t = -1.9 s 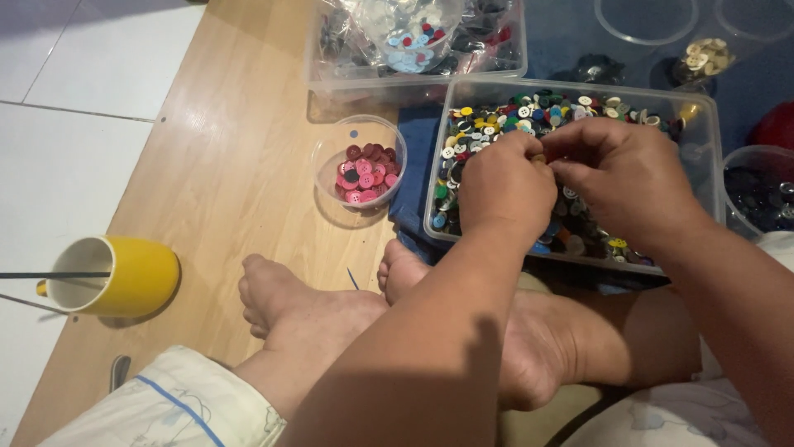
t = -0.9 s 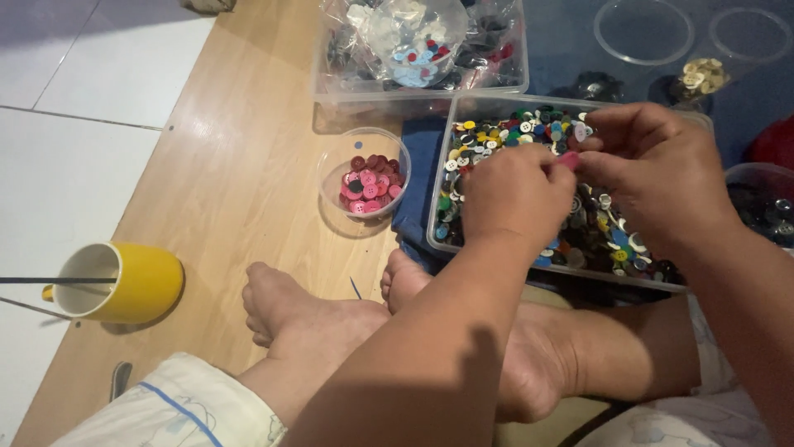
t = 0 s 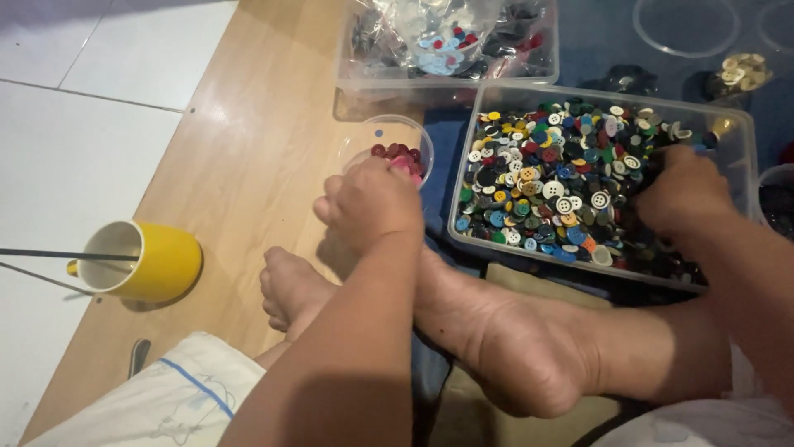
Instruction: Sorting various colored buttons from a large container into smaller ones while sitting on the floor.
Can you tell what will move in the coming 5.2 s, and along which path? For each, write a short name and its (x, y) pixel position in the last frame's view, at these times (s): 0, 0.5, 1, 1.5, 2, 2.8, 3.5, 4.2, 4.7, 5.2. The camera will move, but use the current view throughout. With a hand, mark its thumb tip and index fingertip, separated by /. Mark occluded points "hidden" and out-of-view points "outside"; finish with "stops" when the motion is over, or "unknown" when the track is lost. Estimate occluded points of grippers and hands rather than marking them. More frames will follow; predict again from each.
left hand: (388, 172)/(387, 180) (381, 186)/(378, 192) (515, 203)/(517, 193) (565, 255)/(536, 181) (566, 263)/(535, 186) (421, 156)/(420, 163) (534, 235)/(522, 246) (461, 291)/(435, 281) (562, 291)/(553, 295) (560, 209)/(555, 213)
right hand: (652, 204)/(662, 162) (585, 201)/(562, 158) (676, 179)/(678, 140) (643, 199)/(606, 172) (593, 164)/(590, 150) (554, 206)/(539, 165) (606, 230)/(584, 227) (659, 221)/(627, 212) (582, 271)/(554, 274) (641, 210)/(625, 202)

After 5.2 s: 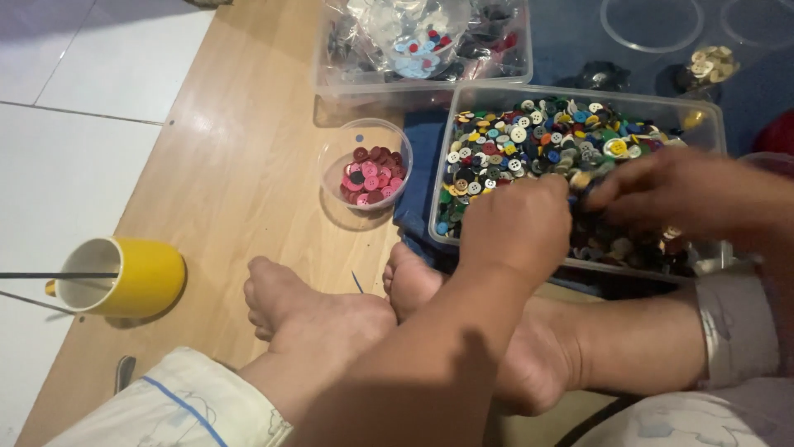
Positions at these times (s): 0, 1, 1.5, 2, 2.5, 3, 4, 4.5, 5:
small red button: hidden (528, 185) (487, 162) hidden hidden hidden hidden hidden hidden
small dark red button: hidden hidden hidden hidden hidden hidden (531, 182) (528, 200) (526, 191)
left hand: (547, 205)/(543, 209) (522, 192)/(528, 189) (471, 168)/(477, 160) (380, 182)/(377, 190) (436, 193)/(432, 179) (494, 228)/(483, 209) (494, 227)/(483, 210) (523, 217)/(511, 215) (514, 186)/(512, 201)
right hand: (629, 203)/(613, 196) (635, 193)/(601, 180) (586, 195)/(594, 193) (582, 197)/(571, 195) (486, 227)/(495, 255) (546, 203)/(524, 186) (541, 198)/(531, 175) (543, 206)/(535, 207) (546, 200)/(537, 190)

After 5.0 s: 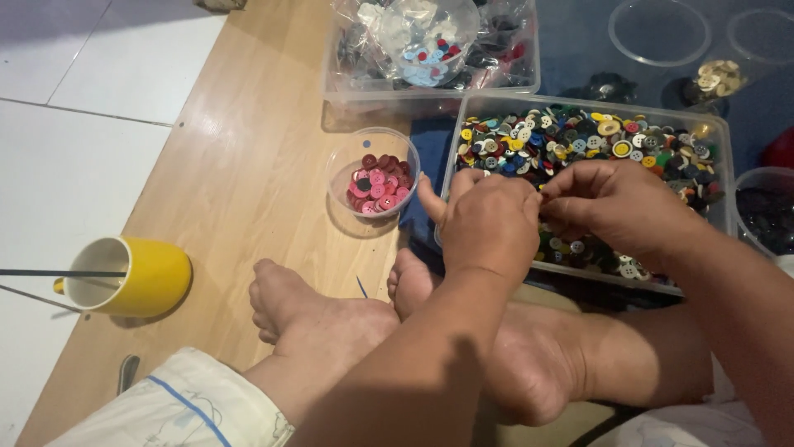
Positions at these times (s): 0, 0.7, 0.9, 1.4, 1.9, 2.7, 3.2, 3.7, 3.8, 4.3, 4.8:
pale pink button: hidden hidden hidden hidden (539, 211) (532, 202) (387, 188) (386, 205) stops
left hand: (528, 191)/(526, 206) (388, 192)/(388, 201) (430, 189)/(428, 184) (527, 239)/(525, 235) (541, 223)/(534, 217) (519, 204)/(520, 214) (386, 193)/(383, 191) (449, 209)/(442, 200) (486, 219)/(482, 214) (494, 252)/(490, 184) (501, 259)/(500, 249)
right hand: (559, 206)/(550, 196) (652, 226)/(603, 245) (654, 215)/(611, 224) (575, 259)/(564, 252) (563, 198)/(557, 197) (598, 182)/(579, 177) (633, 166)/(623, 149) (482, 201)/(481, 171) (487, 212)/(487, 190) (491, 236)/(492, 219) (561, 222)/(548, 215)

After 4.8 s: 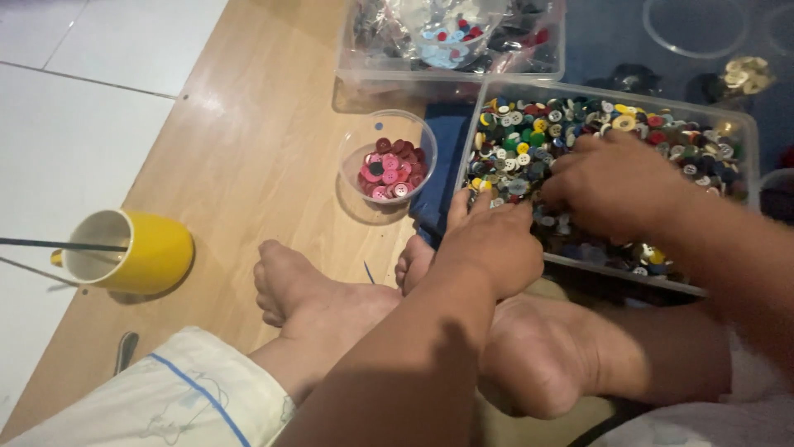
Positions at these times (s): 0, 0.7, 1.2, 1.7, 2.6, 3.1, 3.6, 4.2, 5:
left hand: (520, 244)/(517, 234) (527, 248)/(520, 248) (528, 248)/(519, 245) (526, 248)/(519, 245) (525, 246)/(518, 256) (520, 250)/(514, 254) (519, 244)/(511, 247) (522, 252)/(516, 258) (523, 248)/(520, 251)
right hand: (582, 209)/(568, 202) (695, 169)/(672, 158) (706, 166)/(694, 146) (635, 163)/(624, 140) (572, 214)/(527, 193) (535, 146)/(518, 105) (584, 190)/(543, 183) (482, 151)/(494, 113) (599, 197)/(577, 179)

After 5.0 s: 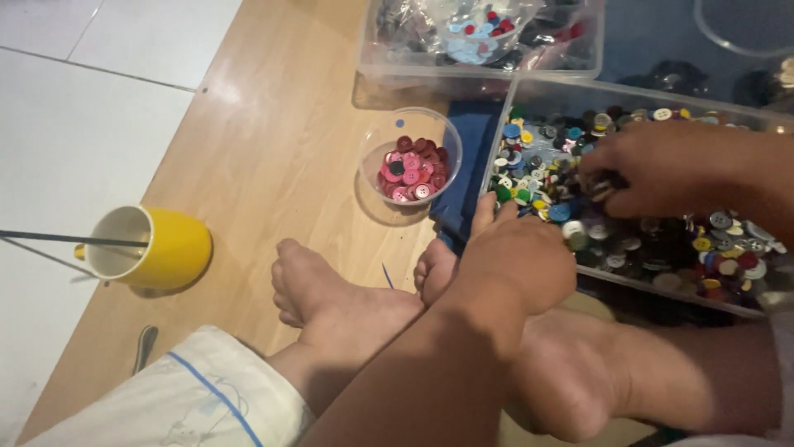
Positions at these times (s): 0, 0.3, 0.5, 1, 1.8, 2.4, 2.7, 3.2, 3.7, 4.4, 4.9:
left hand: (548, 259)/(543, 260) (551, 261)/(551, 262) (553, 256)/(547, 262) (557, 256)/(547, 258) (551, 260)/(548, 266) (553, 261)/(548, 266) (550, 261)/(542, 263) (551, 261)/(543, 264) (554, 254)/(544, 261) (569, 247)/(561, 252) (703, 233)/(691, 217)
right hand: (628, 207)/(604, 188) (676, 210)/(644, 200) (701, 213)/(668, 202) (743, 189)/(722, 175) (718, 193)/(694, 151) (726, 244)/(686, 223) (728, 167)/(712, 142) (773, 171)/(757, 151) (661, 215)/(602, 183) outside/(787, 208) outside

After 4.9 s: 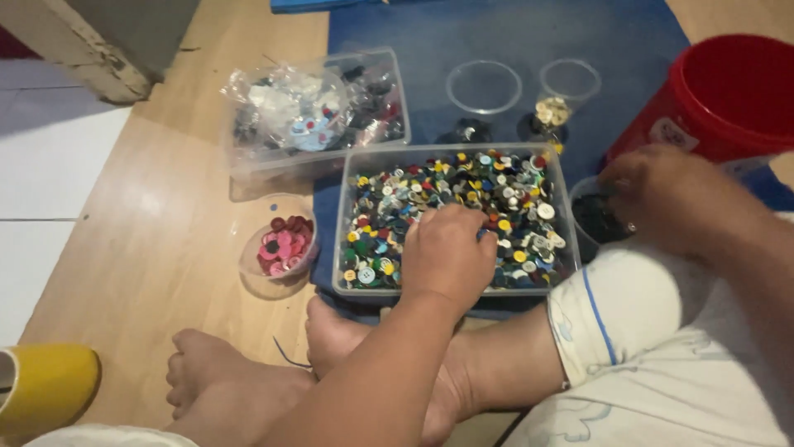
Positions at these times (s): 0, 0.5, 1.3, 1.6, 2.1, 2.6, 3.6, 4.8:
clear round tub of black buttons: (600, 214) (612, 200) (590, 177) (590, 171) (512, 169) (462, 207) (487, 231) (468, 214)
left hand: (490, 235)/(484, 224) (552, 241)/(539, 224) (564, 193)/(539, 170) (568, 161)/(553, 168) (476, 157)/(481, 173) (421, 178)/(407, 187) (425, 193)/(416, 171) (454, 276)/(411, 228)
right hand: (628, 196)/(613, 176) (642, 171)/(642, 167) (651, 151)/(631, 133) (682, 152)/(661, 140) (625, 178)/(601, 144) (538, 211)/(524, 184) (523, 231)/(506, 172) (515, 255)/(498, 227)

